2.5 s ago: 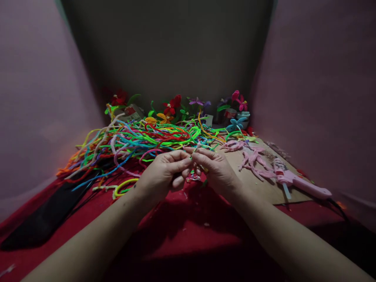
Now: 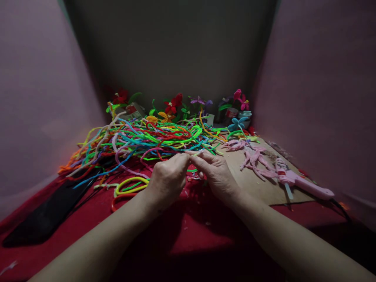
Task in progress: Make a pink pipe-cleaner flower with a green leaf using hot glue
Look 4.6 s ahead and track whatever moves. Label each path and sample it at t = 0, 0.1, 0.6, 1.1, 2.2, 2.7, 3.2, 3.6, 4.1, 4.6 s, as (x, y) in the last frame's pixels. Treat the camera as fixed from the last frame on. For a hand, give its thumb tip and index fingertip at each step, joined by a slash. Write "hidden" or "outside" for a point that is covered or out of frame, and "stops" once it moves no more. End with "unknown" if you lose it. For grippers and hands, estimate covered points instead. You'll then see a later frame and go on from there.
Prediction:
green wire stem with pale stamens: (191, 154) (191, 156) (193, 157) (192, 157) (192, 158) (192, 155) (193, 158) (189, 156) (193, 159) (201, 190)
left hand: (190, 165)/(196, 164) (190, 162)/(195, 165) (195, 161)/(193, 170) (195, 159)/(194, 165) (193, 158)/(194, 166) (192, 161)/(193, 167) (195, 159)/(193, 169) (190, 161)/(190, 165) (194, 165)/(192, 174) (202, 190)/(201, 199)
right hand: (193, 158)/(188, 163) (192, 158)/(187, 163) (196, 156)/(190, 158) (196, 156)/(191, 164) (194, 158)/(187, 153) (195, 156)/(191, 160) (195, 157)/(190, 158) (192, 158)/(189, 159) (194, 161)/(188, 157) (204, 204)/(200, 199)

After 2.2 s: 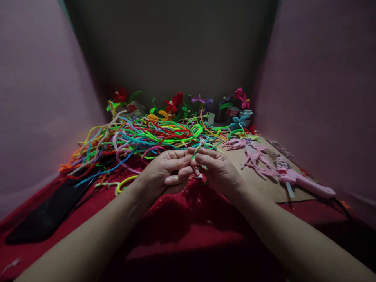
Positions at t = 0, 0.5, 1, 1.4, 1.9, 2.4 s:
green wire stem with pale stamens: (193, 157) (193, 154) (194, 156) (190, 154) (194, 157) (202, 189)
left hand: (194, 157)/(195, 165) (193, 160)/(194, 165) (196, 157)/(194, 168) (190, 159)/(191, 163) (195, 163)/(193, 172) (203, 188)/(202, 197)
right hand: (195, 156)/(188, 151) (195, 154)/(192, 158) (196, 156)/(191, 157) (193, 157)/(190, 158) (195, 159)/(189, 156) (205, 202)/(201, 197)

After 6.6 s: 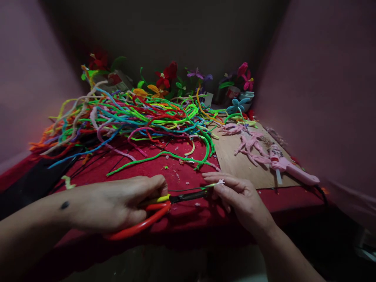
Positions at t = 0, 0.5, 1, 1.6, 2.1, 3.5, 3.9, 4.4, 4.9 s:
green wire stem with pale stamens: (197, 188) (190, 186) (190, 188) (209, 175) (197, 166) (158, 172) (158, 172) (177, 164) (191, 160)
yellow-green tape roll with white core: (224, 197) (227, 199) (229, 202) (230, 196) (230, 195) (220, 193) (209, 214) (246, 176) (247, 177)
red and yellow handled scissors: (156, 208) (145, 208) (127, 187) (107, 164) stops
left hand: (153, 213)/(157, 212) (133, 214)/(146, 206) unknown
right hand: (214, 186)/(205, 183) (215, 181)/(207, 184) (216, 183)/(208, 186) (223, 182)/(213, 177) (224, 182)/(214, 178) (208, 198)/(218, 168) (205, 221)/(213, 214) (238, 175)/(237, 162) (229, 179)/(223, 171)

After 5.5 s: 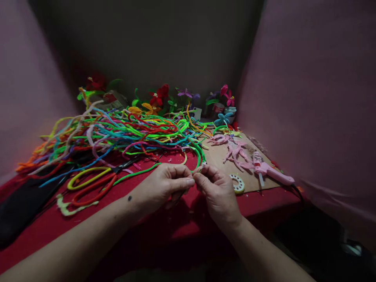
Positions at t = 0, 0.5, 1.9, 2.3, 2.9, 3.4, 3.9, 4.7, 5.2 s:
green wire stem with pale stamens: (192, 175) (195, 171) (185, 162) (184, 162) (181, 162) (181, 153) (181, 160) (173, 151) (177, 153)
pink pipe-cleaner petal: hidden hidden hidden hidden (215, 147) (210, 149) (198, 158) (189, 144) (194, 151)
left hand: (195, 181)/(188, 188) (199, 178)/(194, 182) (191, 158)/(183, 165) (188, 161)/(182, 167) (187, 157)/(183, 161) (187, 155)/(188, 159) (195, 164)/(187, 174) (186, 156)/(184, 160) (187, 159)/(184, 162)
right hand: (195, 173)/(196, 176) (194, 171)/(194, 176) (235, 142)/(230, 140) (229, 133)/(224, 133) (212, 151)/(216, 150) (212, 150)/(213, 147) (207, 163)/(203, 152) (252, 163)/(245, 157) (266, 168)/(264, 162)

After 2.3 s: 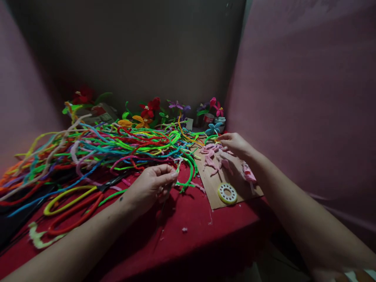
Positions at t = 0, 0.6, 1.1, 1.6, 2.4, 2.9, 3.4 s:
green wire stem with pale stamens: (175, 177) (172, 177) (171, 168) (171, 176) (163, 167) (168, 169) (153, 162)
pink pipe-cleaner petal: hidden (207, 158) (201, 162) (189, 172) (180, 159) (185, 165) (172, 152)
pink hot glue gun: (249, 174) (249, 174) (249, 174) (249, 174) (249, 174) (255, 173) (243, 160)
left hand: (179, 175)/(174, 181) (178, 172)/(175, 176) (178, 170)/(179, 173) (186, 178)/(179, 189) (177, 172)/(175, 175) (178, 174)/(175, 176) (169, 163)/(167, 164)
right hand: (219, 144)/(215, 143) (204, 162)/(208, 160) (202, 163)/(203, 160) (198, 177)/(194, 166) (242, 173)/(235, 167) (256, 176)/(254, 169) (233, 171)/(225, 154)

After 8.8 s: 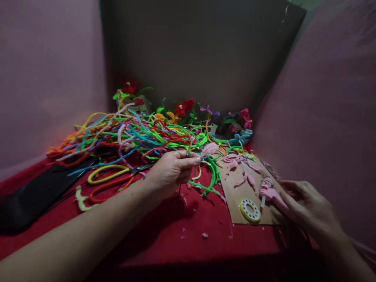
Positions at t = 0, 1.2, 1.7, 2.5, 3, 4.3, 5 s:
green wire stem with pale stamens: (187, 157) (201, 162) (203, 168) (206, 168) (207, 171) stops
pink pipe-cleaner petal: (209, 150) (214, 160) (214, 160) (215, 162) (216, 164) stops
left hand: (203, 161)/(198, 161) (207, 160)/(204, 169) (208, 162)/(209, 174) (209, 171)/(212, 173) (211, 175)/(210, 174) (211, 179)/(207, 178) (213, 180)/(210, 177)
right hand: (271, 191)/(273, 186) (223, 160)/(224, 155) (220, 162)/(223, 158) (221, 165)/(224, 161) (222, 166)/(226, 161) (222, 170)/(227, 167) (223, 170)/(226, 164)

